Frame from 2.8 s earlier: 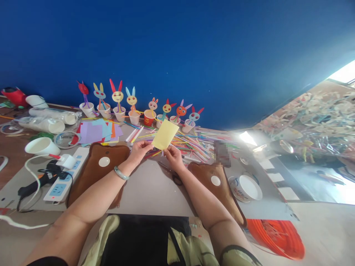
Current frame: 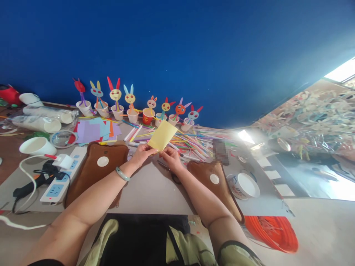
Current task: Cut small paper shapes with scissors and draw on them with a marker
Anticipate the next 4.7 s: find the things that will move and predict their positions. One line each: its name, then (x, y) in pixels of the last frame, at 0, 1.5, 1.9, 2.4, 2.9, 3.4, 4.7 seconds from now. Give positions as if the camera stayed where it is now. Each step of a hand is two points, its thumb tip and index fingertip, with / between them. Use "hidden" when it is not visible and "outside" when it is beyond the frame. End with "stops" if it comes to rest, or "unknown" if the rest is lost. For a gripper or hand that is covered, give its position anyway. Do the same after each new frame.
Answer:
yellow paper sheet: (163, 136) (165, 137) (151, 130) (153, 131) (165, 140) (164, 140) (167, 143)
black-handled scissors: (171, 173) (171, 174) (173, 169) (168, 175) (177, 156) (171, 155) (171, 154)
left hand: (159, 149)/(157, 151) (153, 147)/(154, 147) (152, 145)/(153, 143) (156, 147)/(155, 146) (161, 155)/(160, 149) (161, 154)/(158, 147) (158, 146)/(152, 146)
right hand: (159, 151)/(161, 155) (180, 180)/(180, 176) (173, 175)/(179, 178) (170, 179)/(165, 179) (172, 156)/(172, 154) (166, 155)/(167, 157) (164, 157)/(166, 160)

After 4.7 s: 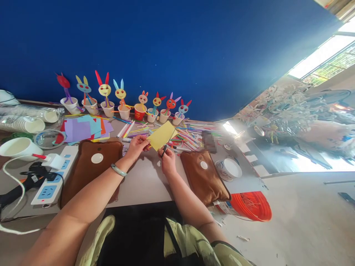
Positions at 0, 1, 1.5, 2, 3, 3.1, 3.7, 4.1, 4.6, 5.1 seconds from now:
yellow paper sheet: (161, 136) (162, 137) (162, 135) (159, 131) (155, 131) (155, 132) (157, 130) (157, 130) (158, 130) (157, 132)
left hand: (152, 139)/(146, 140) (151, 142)/(150, 142) (158, 150)/(156, 150) (155, 144)/(153, 146) (152, 141)/(150, 143) (153, 142)/(151, 144) (152, 140)/(150, 142) (149, 138)/(147, 139) (140, 132)/(138, 134) (153, 141)/(151, 141)

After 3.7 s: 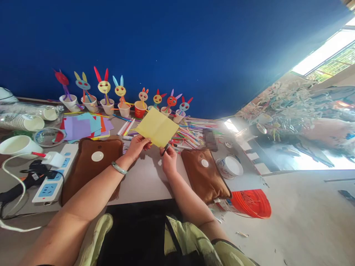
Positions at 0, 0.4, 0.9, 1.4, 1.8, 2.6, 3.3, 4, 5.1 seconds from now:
left hand: (153, 138)/(150, 140) (150, 136)/(147, 137) (141, 129)/(139, 132) (154, 138)/(152, 139) (153, 139)/(150, 140) (151, 136)/(148, 136) (139, 128)/(136, 132) (152, 137)/(151, 139) (152, 137)/(151, 139)

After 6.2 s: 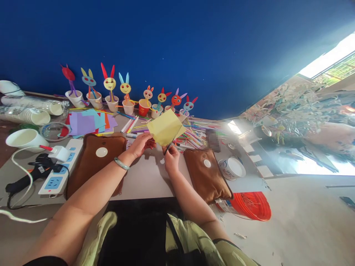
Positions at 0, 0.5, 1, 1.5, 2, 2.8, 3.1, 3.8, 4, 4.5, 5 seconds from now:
yellow paper sheet: (166, 128) (170, 134) (169, 135) (169, 136) (170, 137) (166, 131) (162, 126) (167, 134) stops
black-handled scissors: (170, 146) (172, 147) (173, 148) (172, 148) (172, 149) (179, 147) (167, 162) (164, 157) stops
left hand: (155, 134)/(155, 138) (159, 146)/(162, 147) (158, 141)/(153, 135) (162, 144)/(159, 137) (162, 145)/(160, 142) (158, 137)/(153, 137) (153, 133)/(149, 134) (157, 138)/(154, 138) stops
right hand: (164, 147)/(165, 151) (168, 147)/(169, 150) (168, 145)/(168, 150) (165, 146)/(166, 151) (166, 145)/(168, 146) (170, 146)/(170, 150) (160, 169)/(166, 172) (161, 162)/(164, 171) stops

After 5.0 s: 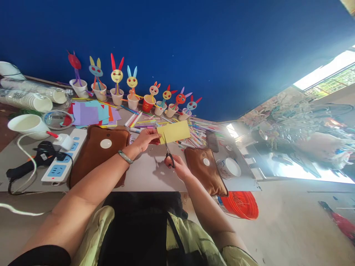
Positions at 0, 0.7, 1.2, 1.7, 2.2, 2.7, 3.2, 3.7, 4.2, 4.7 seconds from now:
yellow paper sheet: (174, 132) (174, 133) (173, 133) (165, 136) (169, 138) (169, 138) (169, 139) (168, 140) stops
right hand: (165, 158)/(169, 166) (165, 158)/(171, 165) (164, 158)/(171, 165) (164, 159)/(170, 166) (163, 155)/(166, 164) (163, 154)/(165, 164) (164, 152)/(164, 162) stops

